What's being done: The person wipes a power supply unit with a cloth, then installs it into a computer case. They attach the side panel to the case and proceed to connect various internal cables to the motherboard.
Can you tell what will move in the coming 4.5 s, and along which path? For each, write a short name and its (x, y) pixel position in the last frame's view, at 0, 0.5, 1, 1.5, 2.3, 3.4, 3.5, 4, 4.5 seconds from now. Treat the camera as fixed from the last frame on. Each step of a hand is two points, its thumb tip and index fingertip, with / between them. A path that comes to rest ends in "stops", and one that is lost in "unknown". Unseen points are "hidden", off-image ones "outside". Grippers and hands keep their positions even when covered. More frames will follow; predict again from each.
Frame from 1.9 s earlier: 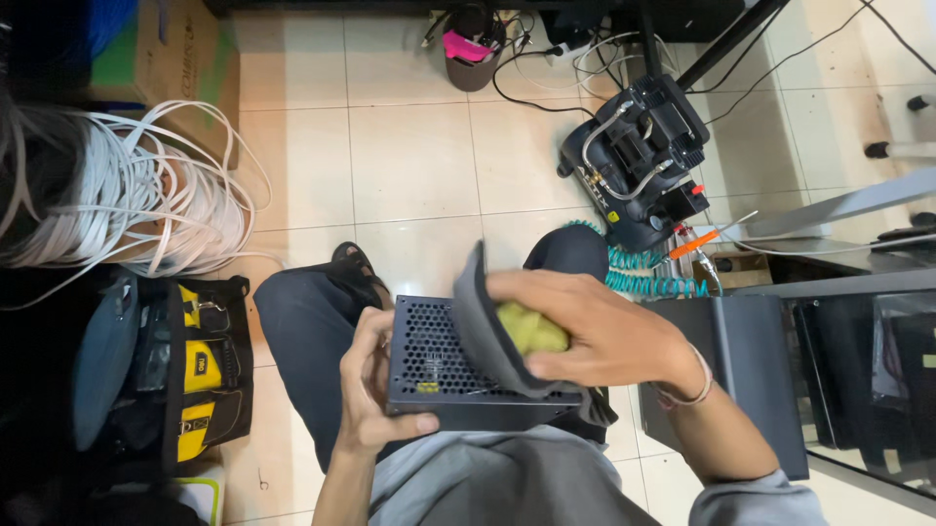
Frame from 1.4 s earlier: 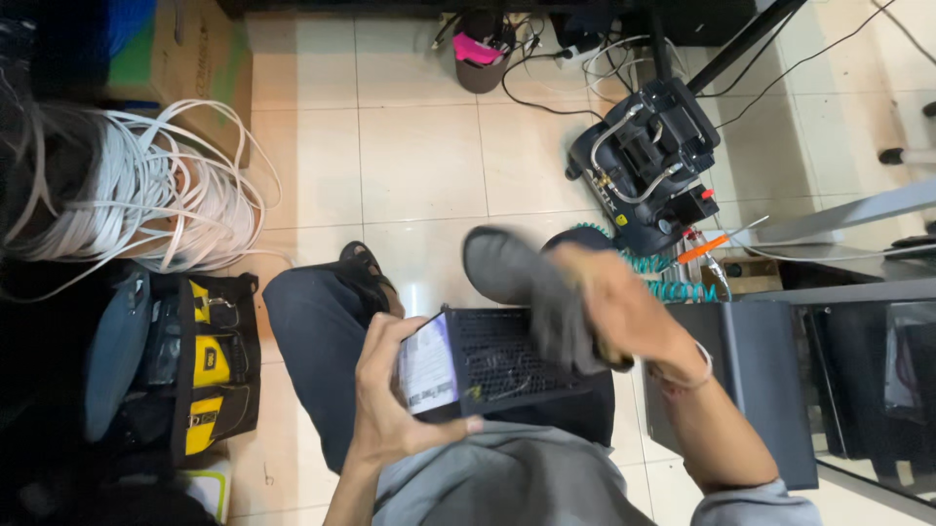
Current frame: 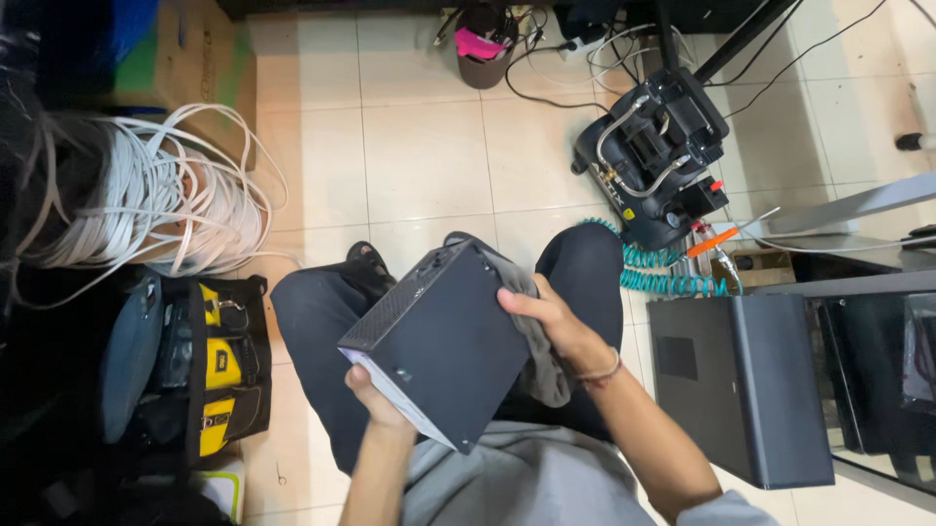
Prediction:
black power supply unit: (439, 345) (439, 333) (410, 288) (339, 298) outside (225, 428) (244, 423) (249, 477) (241, 503)
grey and green cloth: (535, 336) (563, 253) (452, 342) (546, 304) (484, 331) (241, 351) (265, 327) (327, 390) (346, 419)
left hand: (352, 373)/(402, 323) (352, 359)/(401, 312) (340, 336)/(377, 288) (234, 366)/(284, 290) outside (192, 474)/(240, 390) (217, 494)/(255, 427) outside/(229, 510) outside
right hand: (480, 297)/(489, 284) (607, 273)/(579, 236) (487, 441)/(442, 383) (603, 288)/(575, 273) (515, 299)/(481, 301) (220, 364)/(211, 339) (235, 329)/(233, 316) (262, 379)/(258, 387) (267, 411)/(263, 417)

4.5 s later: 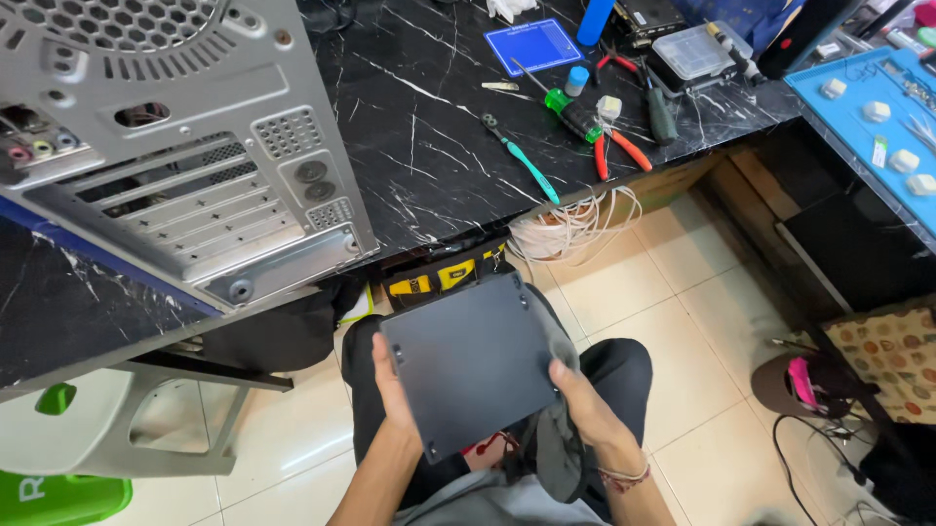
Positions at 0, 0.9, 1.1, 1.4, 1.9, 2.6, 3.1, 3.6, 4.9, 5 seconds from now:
black power supply unit: (468, 365) (504, 307) (500, 309) (502, 322) (501, 326) (503, 298) (478, 291) (468, 302) (465, 197) (479, 190)
grey and green cloth: (559, 424) (541, 418) (541, 423) (541, 417) (539, 424) (611, 422) (660, 364) (633, 324) (373, 128) (373, 128)
left hand: (381, 346)/(434, 339) (468, 380)/(439, 299) (457, 347)/(420, 260) (495, 330)/(457, 254) (497, 293)/(492, 229) (438, 321)/(447, 282) (391, 320)/(443, 315) (387, 329)/(431, 323) (405, 237)/(404, 198) (417, 213)/(386, 169)
right hand: (557, 367)/(523, 356) (566, 325)/(536, 329) (556, 330)/(534, 317) (545, 337)/(544, 316) (557, 352)/(549, 315) (577, 317)/(563, 299) (698, 309)/(647, 292) (639, 286)/(631, 274) (550, 179)/(517, 153) (535, 200)/(511, 174)

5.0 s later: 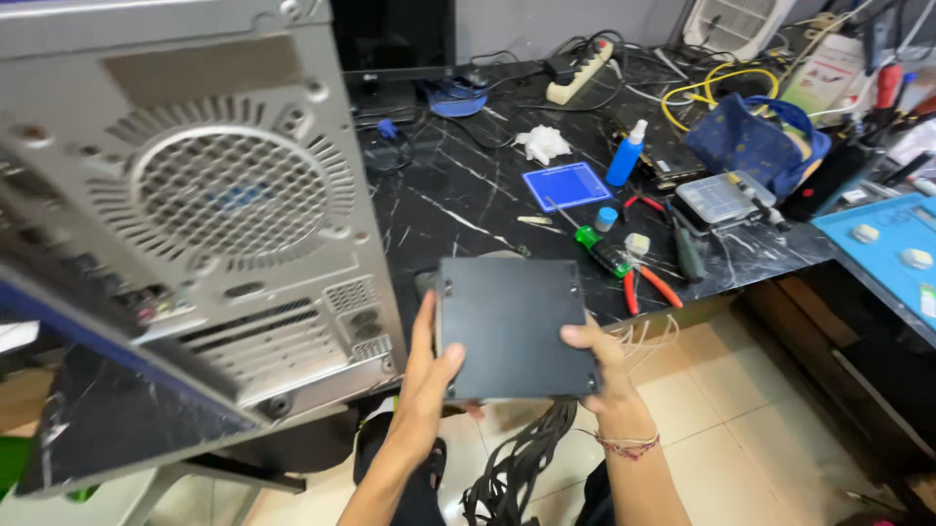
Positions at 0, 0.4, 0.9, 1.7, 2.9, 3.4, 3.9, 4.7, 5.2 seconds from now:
black power supply unit: (515, 329) (526, 298) (515, 305) (355, 329) (352, 421) (346, 434) (283, 356) (249, 332) (245, 335)
silver and blue computer case: (205, 219) (205, 219) (222, 208) (46, 207) (51, 246) stops
left hand: (455, 356)/(431, 305) (435, 325)/(417, 305) (398, 335)/(408, 314) (249, 399)/(195, 380) outside/(286, 426) outside/(271, 410) (306, 454)/(238, 405) (281, 462)/(254, 435) (265, 431)/(185, 428)
right hand: (568, 341)/(546, 309) (585, 305)/(582, 264) (573, 312)/(557, 279) (403, 320)/(407, 282) (443, 406)/(375, 312) (434, 463)/(378, 353) (330, 413)/(328, 340) (312, 390)/(228, 382) (320, 398)/(326, 368)

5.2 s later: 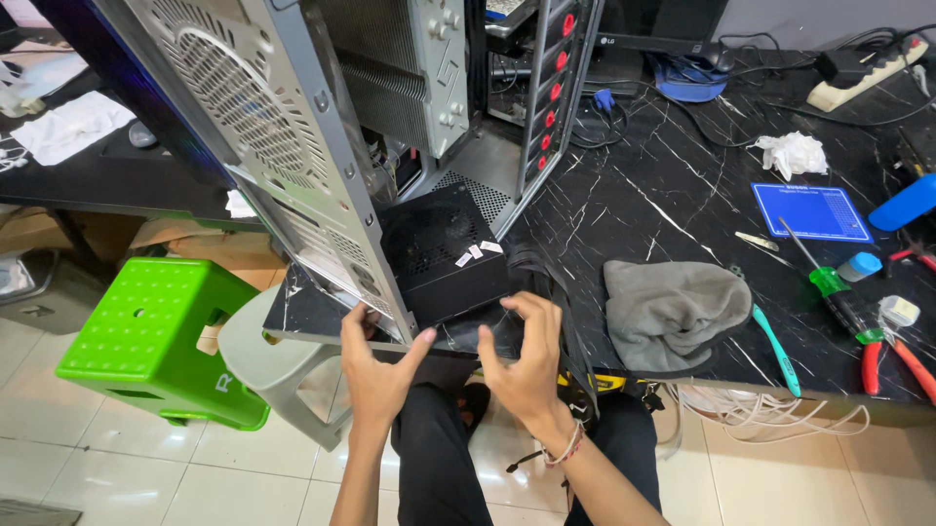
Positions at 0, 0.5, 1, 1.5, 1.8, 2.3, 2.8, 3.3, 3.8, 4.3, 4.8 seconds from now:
black power supply unit: (445, 254) (457, 254) (467, 245) (467, 250) (469, 253) (475, 254) (453, 238) (446, 234) (459, 249) (455, 264) (434, 254)
silver and blue computer case: (366, 131) (380, 150) (377, 162) (382, 151) (378, 144) (381, 144) (368, 139) stops
left hand: (434, 342)/(375, 315) (454, 361)/(414, 322) (456, 371)/(418, 333) (425, 370)/(418, 328) (407, 356)/(418, 313) (406, 325)/(419, 295) (406, 309)/(419, 303) (395, 291)/(395, 269) (407, 299)/(410, 281) (393, 311)/(389, 301) (400, 333)/(392, 305)
right hand: (487, 333)/(503, 308) (480, 342)/(528, 268) (489, 302)/(542, 262) (505, 304)/(537, 230) (506, 299)/(536, 218) (507, 274)/(526, 198) (457, 206)/(487, 170) (437, 190)/(453, 176) (438, 189)/(459, 176) (435, 209)/(450, 181) (459, 243)/(472, 242)

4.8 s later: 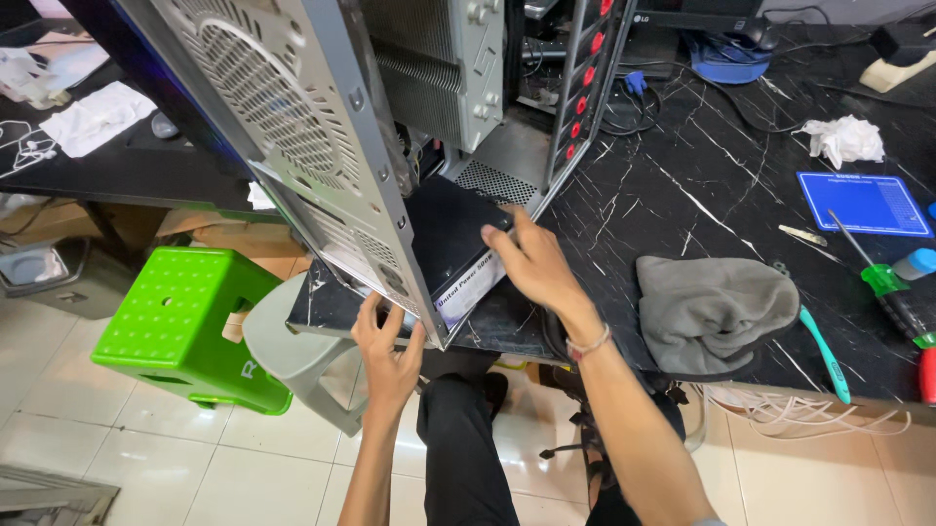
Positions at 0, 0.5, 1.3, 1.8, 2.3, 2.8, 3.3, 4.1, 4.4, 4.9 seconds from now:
black power supply unit: (453, 248) (458, 253) (379, 298) (447, 308) (532, 312) (583, 307) (573, 317) stops
silver and blue computer case: (383, 134) (382, 156) (373, 153) (454, 169) (571, 168) (617, 137) (606, 145) (611, 146) stops
left hand: (419, 329)/(410, 300) (420, 328)/(370, 298) (325, 268)/(316, 246) (388, 295)/(374, 273) (472, 324)/(442, 291) (525, 338)/(490, 281) (530, 341)/(488, 239) (528, 340)/(487, 239) (528, 329)/(485, 237) (528, 342)/(490, 244)
right hand: (480, 238)/(492, 236) (474, 243)/(469, 219) (418, 343)/(469, 232) (506, 350)/(528, 246) (603, 337)/(605, 247) (646, 324)/(653, 265) (619, 307)/(679, 244) (625, 299)/(674, 257) (631, 298)/(675, 257) (628, 300)/(670, 263)

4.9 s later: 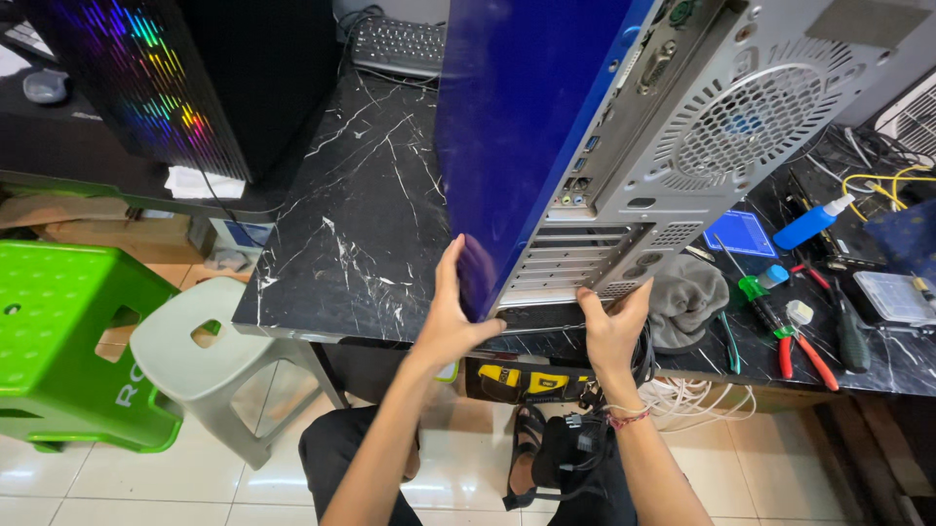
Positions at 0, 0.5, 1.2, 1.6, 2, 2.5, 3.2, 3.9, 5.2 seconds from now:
silver and blue computer case: (603, 153) (599, 166) (598, 164) (584, 167) (587, 169) (594, 167) (610, 157) (619, 156) (610, 161)
left hand: (500, 339)/(462, 246) (457, 184)/(444, 183) (458, 175)/(459, 173) (451, 177)/(462, 171) (391, 179)/(406, 173) (459, 179)/(468, 170) (522, 321)/(459, 237) (497, 315)/(462, 236) (513, 317)/(456, 234)
right hand: (583, 301)/(618, 269) (661, 267)/(651, 241) (660, 267)/(625, 274) (644, 260)/(613, 266) (651, 263)/(613, 271) (658, 264)/(616, 272) (663, 264)/(644, 257) (664, 265)/(644, 237) (659, 267)/(630, 248)

